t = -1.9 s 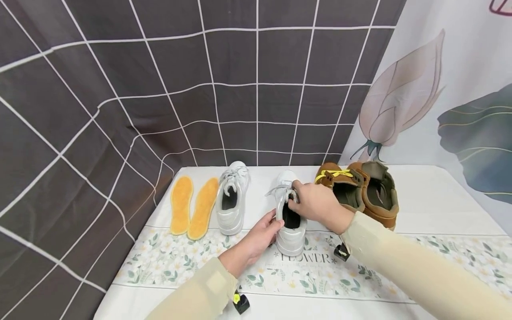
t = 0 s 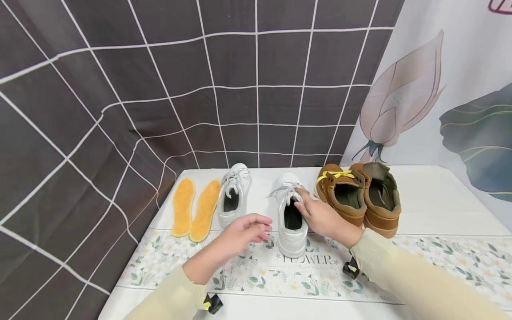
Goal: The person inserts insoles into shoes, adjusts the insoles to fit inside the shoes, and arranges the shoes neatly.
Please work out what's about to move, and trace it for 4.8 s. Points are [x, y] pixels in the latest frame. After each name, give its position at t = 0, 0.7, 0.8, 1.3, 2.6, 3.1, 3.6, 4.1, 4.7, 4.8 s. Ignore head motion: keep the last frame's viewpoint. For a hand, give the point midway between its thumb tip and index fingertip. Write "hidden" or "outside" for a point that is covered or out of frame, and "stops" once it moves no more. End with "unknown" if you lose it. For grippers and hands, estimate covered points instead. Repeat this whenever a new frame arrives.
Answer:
orange insole: [205, 210] [205, 210] [205, 210] [206, 211] [200, 209] [191, 212] [191, 214] [215, 215] [248, 230] [255, 234]
left hand: [269, 224] [210, 192] [208, 193] [213, 200] [203, 205] [195, 208] [197, 205] [221, 208] [254, 225] [260, 229]

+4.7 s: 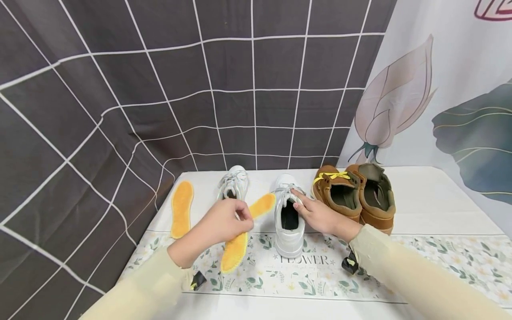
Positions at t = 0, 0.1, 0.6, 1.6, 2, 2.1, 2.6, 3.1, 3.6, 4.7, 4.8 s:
white sneaker: [288, 218] [289, 217] [292, 223] [294, 224] [297, 223] [298, 222] [298, 218] [299, 219] [295, 211] [290, 222] [290, 222]
orange insole: [245, 229] [251, 234] [272, 237] [279, 240] [283, 238] [287, 235] [290, 230] [288, 234] [289, 234] [293, 230] [292, 230]
left hand: [251, 225] [257, 229] [282, 229] [288, 228] [289, 224] [290, 222] [292, 215] [298, 219] stops

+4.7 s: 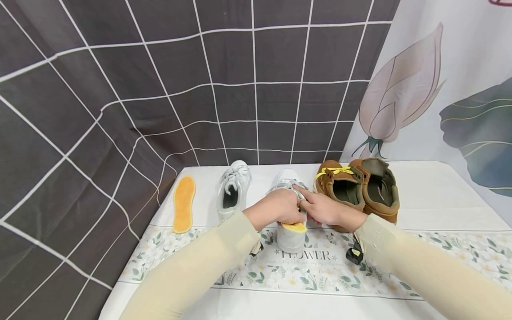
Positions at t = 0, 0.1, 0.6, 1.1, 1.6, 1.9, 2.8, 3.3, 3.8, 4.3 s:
orange insole: [294, 226] [294, 225] [296, 223] [297, 223] hidden hidden hidden [292, 210] stops
left hand: [301, 218] [300, 217] [299, 213] [301, 211] [308, 216] [300, 217] [303, 215] [303, 236] [301, 237] [305, 230]

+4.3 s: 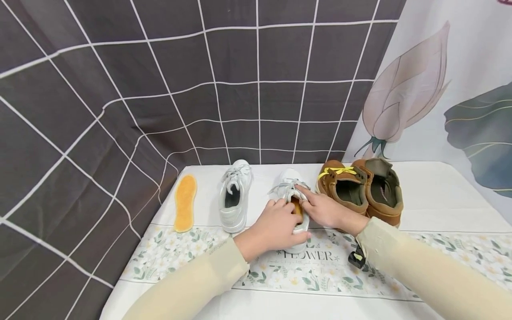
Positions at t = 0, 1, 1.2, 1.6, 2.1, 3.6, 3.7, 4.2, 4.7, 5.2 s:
white sneaker: [294, 212] [291, 214] [292, 215] [285, 208] [266, 200] [258, 199] [259, 199] [256, 201] [255, 192] [255, 192]
orange insole: [297, 209] [259, 197] stops
left hand: [308, 230] [282, 210] [286, 210] [280, 204] [261, 196] [250, 220] [244, 220] [205, 193] [210, 200] [216, 204]
right hand: [300, 191] [303, 200] [304, 199] [299, 192] [280, 184] [274, 186] [275, 185] [260, 190] [255, 215] [252, 213]

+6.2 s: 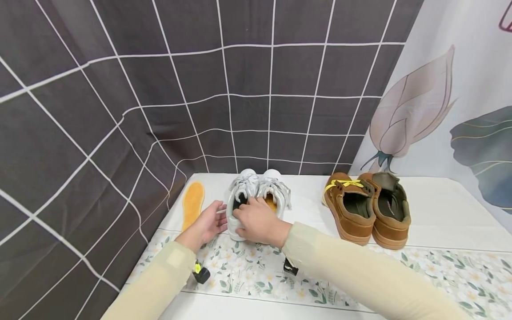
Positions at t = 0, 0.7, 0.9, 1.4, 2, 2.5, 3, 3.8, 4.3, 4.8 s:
white sneaker: [241, 204] [240, 203] [239, 203] [237, 204] [238, 195] [247, 189] [263, 186] [307, 205] [314, 224] [307, 231]
left hand: [228, 206] [228, 206] [228, 206] [226, 203] [225, 195] [231, 189] [245, 187] [294, 207] [304, 227] [302, 234]
right hand: [240, 224] [238, 228] [238, 228] [237, 227] [244, 220] [253, 220] [270, 222] [316, 247] [320, 261] [315, 267]

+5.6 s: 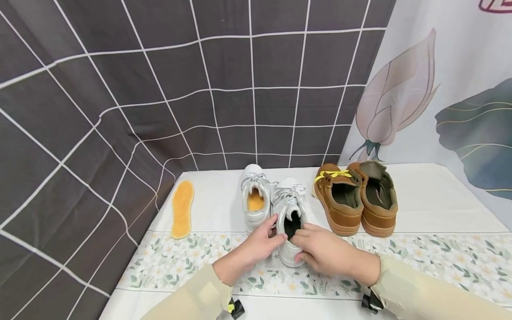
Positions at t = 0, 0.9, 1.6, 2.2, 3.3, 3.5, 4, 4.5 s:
left hand: [285, 225] [285, 225] [285, 225] [284, 228] [196, 206] [187, 207] [184, 208] [190, 207]
right hand: [296, 255] [299, 207] [299, 205] [300, 204] stops

